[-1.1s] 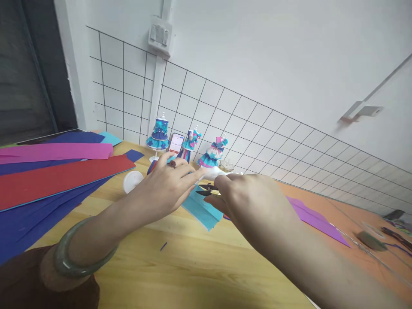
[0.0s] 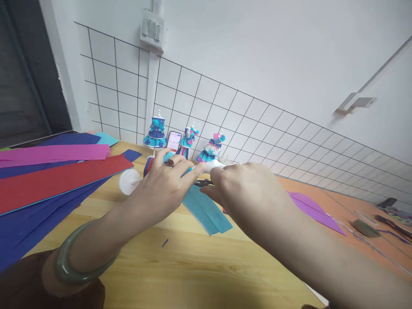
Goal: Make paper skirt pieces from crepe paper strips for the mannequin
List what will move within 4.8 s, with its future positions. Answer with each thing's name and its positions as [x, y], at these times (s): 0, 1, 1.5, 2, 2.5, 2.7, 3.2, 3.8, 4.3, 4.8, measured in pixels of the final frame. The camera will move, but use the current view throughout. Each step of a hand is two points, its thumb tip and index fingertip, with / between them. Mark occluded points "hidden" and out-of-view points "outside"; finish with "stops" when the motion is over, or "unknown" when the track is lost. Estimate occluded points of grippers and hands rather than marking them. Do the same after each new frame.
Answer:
white mini mannequin with turquoise and red skirt: [183, 167] [179, 169] [181, 181] [185, 190] [188, 199] [188, 200] [187, 202] [192, 207] [194, 211] [195, 211]
yellow and black thread snips: [205, 183] [204, 185] [230, 192] [233, 207] [250, 204] [248, 204] [244, 205] [214, 226] [214, 223] [214, 219]
turquoise crepe paper piece: [209, 213] [203, 198] [199, 202] [205, 210] [219, 207] [217, 208] [214, 206] hidden hidden hidden
left hand: [184, 178]/[206, 169] [189, 180]/[206, 174] [189, 174]/[197, 161] [196, 176]/[196, 165] [201, 188]/[203, 175] [200, 190]/[203, 178] [199, 190]/[203, 180] [202, 194]/[206, 184] [202, 197]/[207, 185] [203, 198]/[207, 189]
right hand: [211, 183]/[226, 197] [216, 185]/[227, 197] [215, 203]/[220, 192] [219, 212]/[225, 217] [234, 207]/[239, 213] [233, 207]/[237, 212] [230, 208]/[234, 213] [215, 215]/[199, 232] [215, 211]/[200, 226] [213, 211]/[203, 226]

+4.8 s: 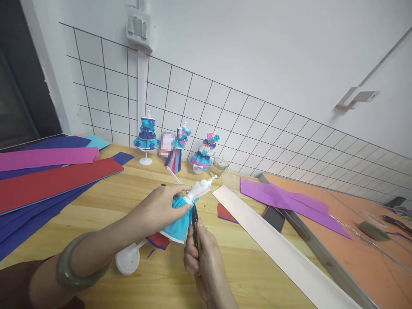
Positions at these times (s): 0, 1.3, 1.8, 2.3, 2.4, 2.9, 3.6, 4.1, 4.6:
white mini mannequin with turquoise and red skirt: [179, 220] [180, 197] [180, 198] [178, 202] [179, 203] [179, 205] [181, 214] [156, 188] [156, 182]
yellow and black thread snips: [196, 230] [208, 234] stops
turquoise crepe paper piece: hidden [187, 241] [187, 241] [187, 241] [187, 241] [187, 241] [187, 241] [187, 241] [195, 236]
left hand: [188, 204]/[195, 194] [183, 189]/[184, 175] [183, 190]/[184, 174] [184, 188]/[186, 175] [185, 189]/[186, 177] [188, 198]/[191, 180] [185, 183]/[190, 188] [169, 164]/[167, 163] [165, 160]/[162, 160]

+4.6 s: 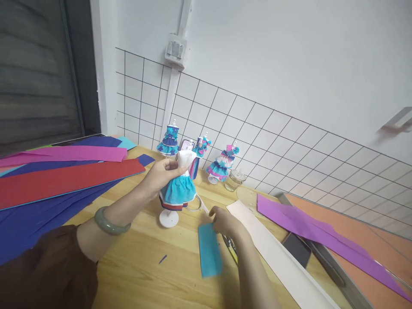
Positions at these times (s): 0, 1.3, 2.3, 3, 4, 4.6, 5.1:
white mini mannequin with turquoise and red skirt: [178, 188] [192, 243] [184, 224] [183, 224] [184, 225] [194, 220] [200, 222]
turquoise crepe paper piece: [209, 250] [225, 238] stops
left hand: [189, 168]/[185, 167] [204, 190]/[209, 178] [202, 191]/[200, 168] [202, 192]/[198, 173] [203, 194]/[196, 177] [203, 184]/[201, 175] [207, 206]/[203, 199]
right hand: [216, 226]/[211, 217] [208, 221]/[197, 184] [192, 209]/[194, 179] [194, 208]/[193, 187] [199, 211]/[188, 205] [209, 208]/[197, 199] [216, 208]/[204, 200]

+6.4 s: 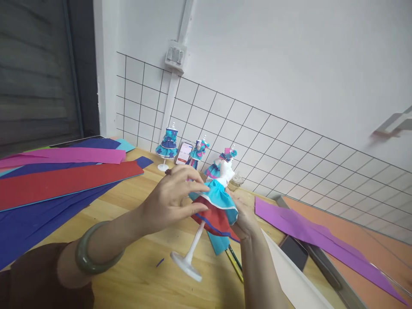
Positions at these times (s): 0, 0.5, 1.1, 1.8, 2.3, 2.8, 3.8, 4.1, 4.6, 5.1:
white mini mannequin with turquoise and red skirt: [213, 204] [211, 199] [209, 202] [213, 193] [216, 186] [213, 186] [214, 186] [215, 191] [212, 202] [210, 210]
left hand: [206, 204]/[210, 192] [197, 201]/[209, 205] [197, 203]/[207, 205] [197, 199]/[206, 200] [213, 209]/[208, 214] [214, 211]/[211, 222] [201, 185]/[194, 195] [202, 186]/[193, 201] [215, 221]/[219, 232] [199, 180]/[200, 180]
right hand: [225, 189]/[216, 192] [225, 189]/[215, 197] [222, 190]/[210, 191] [231, 186]/[219, 185] [234, 186]/[227, 176] [231, 185]/[223, 179] [230, 186]/[222, 178] [232, 187]/[224, 185] unknown

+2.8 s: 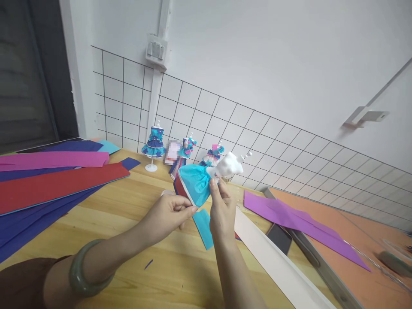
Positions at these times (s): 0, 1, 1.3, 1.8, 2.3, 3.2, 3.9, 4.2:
white mini mannequin with turquoise and red skirt: [196, 183] [197, 182] [198, 187] [196, 198] [196, 207] [179, 213] [165, 194] [164, 197]
left hand: [198, 207]/[196, 218] [183, 182]/[176, 193] [183, 183]/[174, 198] [193, 217]/[200, 227] [180, 177]/[183, 177] [188, 205]/[193, 189] [172, 174]/[167, 182] [173, 175]/[165, 187]

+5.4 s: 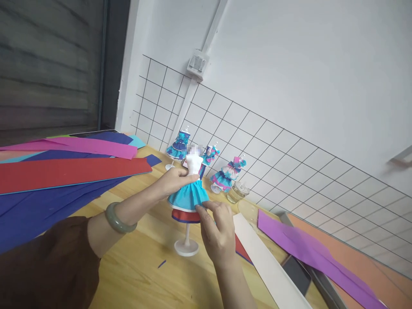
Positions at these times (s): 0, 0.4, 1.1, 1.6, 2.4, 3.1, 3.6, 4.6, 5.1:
white mini mannequin with turquoise and red skirt: [190, 197] [189, 196] [191, 198] [191, 201] [190, 200] [191, 196] [192, 201] [193, 201] [195, 214]
left hand: [200, 176]/[194, 184] [200, 173]/[196, 182] [201, 175]/[199, 182] [204, 177]/[204, 181] [205, 182]/[203, 181] [203, 176]/[202, 177] [207, 181]/[204, 179] [207, 181]/[203, 180] [210, 196]/[212, 191]
right hand: [204, 214]/[197, 207] [199, 216]/[193, 208] [207, 216]/[201, 207] [205, 211]/[210, 191] [205, 210]/[209, 196] [206, 214]/[201, 208] [225, 214]/[221, 207] [209, 210]/[205, 202] [216, 201]/[209, 193]

